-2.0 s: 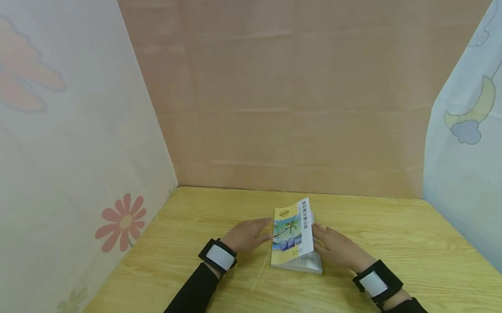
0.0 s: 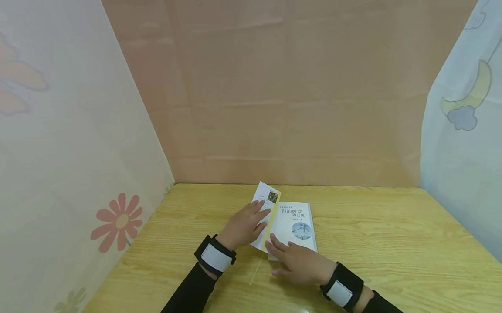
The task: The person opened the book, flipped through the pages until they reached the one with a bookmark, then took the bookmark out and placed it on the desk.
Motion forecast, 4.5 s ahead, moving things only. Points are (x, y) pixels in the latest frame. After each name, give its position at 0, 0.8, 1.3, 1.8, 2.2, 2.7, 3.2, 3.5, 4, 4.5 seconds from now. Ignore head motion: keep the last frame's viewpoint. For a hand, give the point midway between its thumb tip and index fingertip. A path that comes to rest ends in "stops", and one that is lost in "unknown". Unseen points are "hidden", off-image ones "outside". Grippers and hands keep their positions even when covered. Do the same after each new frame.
left hand: (272, 219) (275, 230) stops
right hand: (272, 262) (274, 264) (287, 261) (307, 260) (309, 260) (308, 260) (307, 261) (308, 261) (312, 249) (308, 233)

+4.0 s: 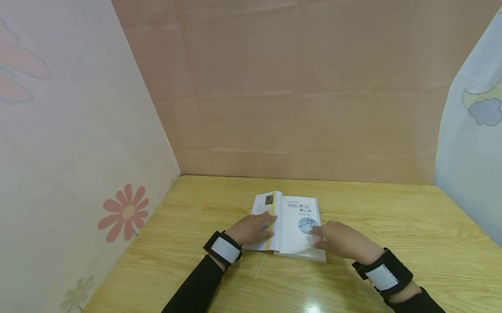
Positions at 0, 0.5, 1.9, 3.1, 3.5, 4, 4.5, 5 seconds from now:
left hand: (279, 229) (279, 229) (272, 233) (272, 223) (266, 213) (260, 203) (273, 218) (276, 222)
right hand: (318, 247) (315, 230) (283, 252) (280, 261) stops

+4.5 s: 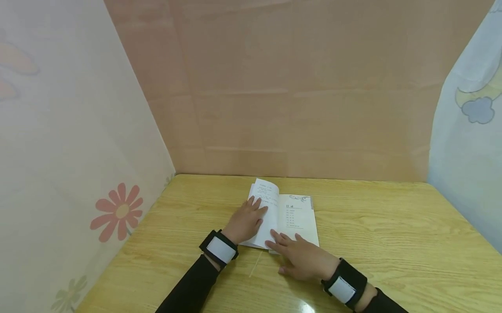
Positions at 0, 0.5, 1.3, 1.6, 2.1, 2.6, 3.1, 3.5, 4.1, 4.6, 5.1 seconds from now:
right hand: (275, 260) (275, 261) (279, 258) (287, 254) (302, 250) (304, 250) (303, 247) (306, 245) (311, 224) (300, 226) (289, 240)

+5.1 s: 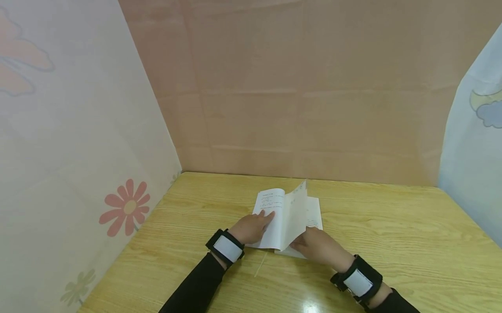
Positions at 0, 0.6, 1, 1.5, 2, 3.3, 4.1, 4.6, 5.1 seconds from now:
left hand: (276, 223) (271, 228) (270, 230) (264, 231) (266, 224) (275, 217) (279, 224) (279, 225) unknown
right hand: (295, 241) (287, 243) (285, 247) (285, 252) (285, 253) (285, 252) (286, 252) (288, 255) (297, 251)

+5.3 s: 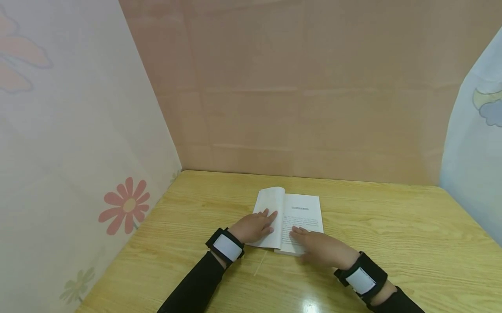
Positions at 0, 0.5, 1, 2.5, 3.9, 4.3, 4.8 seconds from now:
right hand: (300, 251) (302, 250) (303, 249) (311, 223) (285, 245) (284, 248) (285, 249)

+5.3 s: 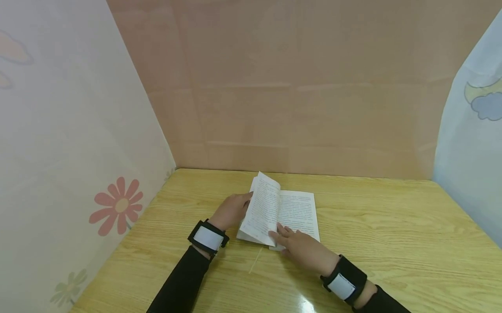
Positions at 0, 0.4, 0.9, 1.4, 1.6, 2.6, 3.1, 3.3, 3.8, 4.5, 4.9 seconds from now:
left hand: (258, 202) (259, 200) (274, 216) (276, 219) stops
right hand: (280, 246) (280, 246) (280, 246) (281, 246) (281, 246) (288, 244) (292, 247) (293, 247) (293, 246) (302, 233) (304, 219)

